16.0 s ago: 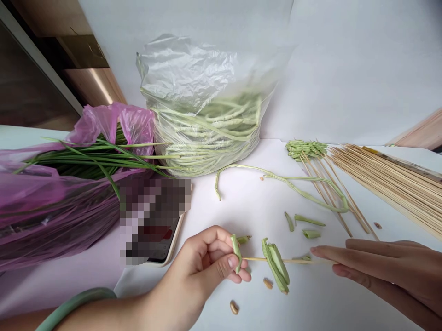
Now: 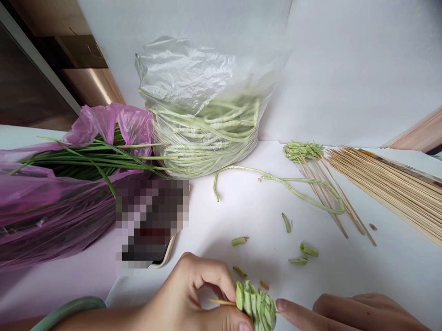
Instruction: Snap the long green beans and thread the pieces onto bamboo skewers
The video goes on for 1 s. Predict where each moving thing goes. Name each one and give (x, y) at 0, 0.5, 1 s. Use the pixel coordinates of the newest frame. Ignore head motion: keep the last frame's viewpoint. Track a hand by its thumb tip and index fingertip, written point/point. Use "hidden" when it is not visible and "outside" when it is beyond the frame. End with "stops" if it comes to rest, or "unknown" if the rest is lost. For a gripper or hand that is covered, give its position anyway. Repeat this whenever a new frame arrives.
bamboo skewer with green bean pieces: (271, 310) (305, 210) (294, 210)
long green bean piece: (240, 296) (276, 195) (266, 190)
left hand: (258, 326)/(237, 324) (246, 267)/(235, 271) (231, 239)/(233, 265)

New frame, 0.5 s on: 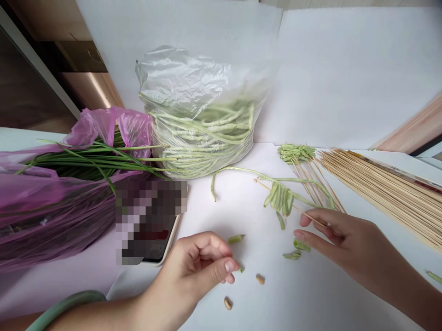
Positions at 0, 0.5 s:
bamboo skewer with green bean pieces: (297, 208) (287, 208)
long green bean piece: (270, 194) (261, 190)
left hand: (242, 260)/(232, 266) (227, 234)/(229, 259)
right hand: (300, 229)/(308, 231) (285, 230)/(309, 236)

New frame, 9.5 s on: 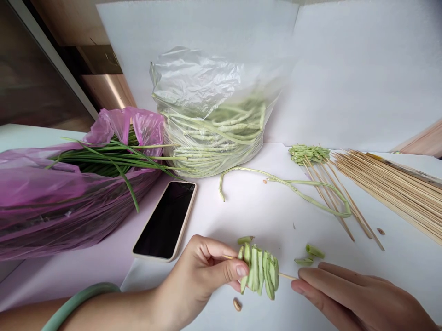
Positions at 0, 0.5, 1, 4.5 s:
bamboo skewer with green bean pieces: (283, 275) (275, 280) (278, 277) (286, 275)
curved green bean piece: (247, 261) (237, 260) (236, 256) (240, 265)
small green bean piece: (240, 255) (231, 260) (231, 256) (225, 260)
left hand: (258, 264)/(255, 286) (265, 279)/(265, 284) (260, 267)/(263, 282) (246, 264)/(245, 227)

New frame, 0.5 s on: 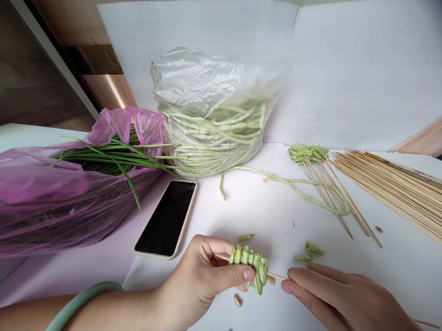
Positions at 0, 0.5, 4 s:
bamboo skewer with green bean pieces: (275, 275) (278, 272) (286, 271)
left hand: (266, 274)/(265, 279) (260, 263)/(263, 278) (247, 260)/(245, 225)

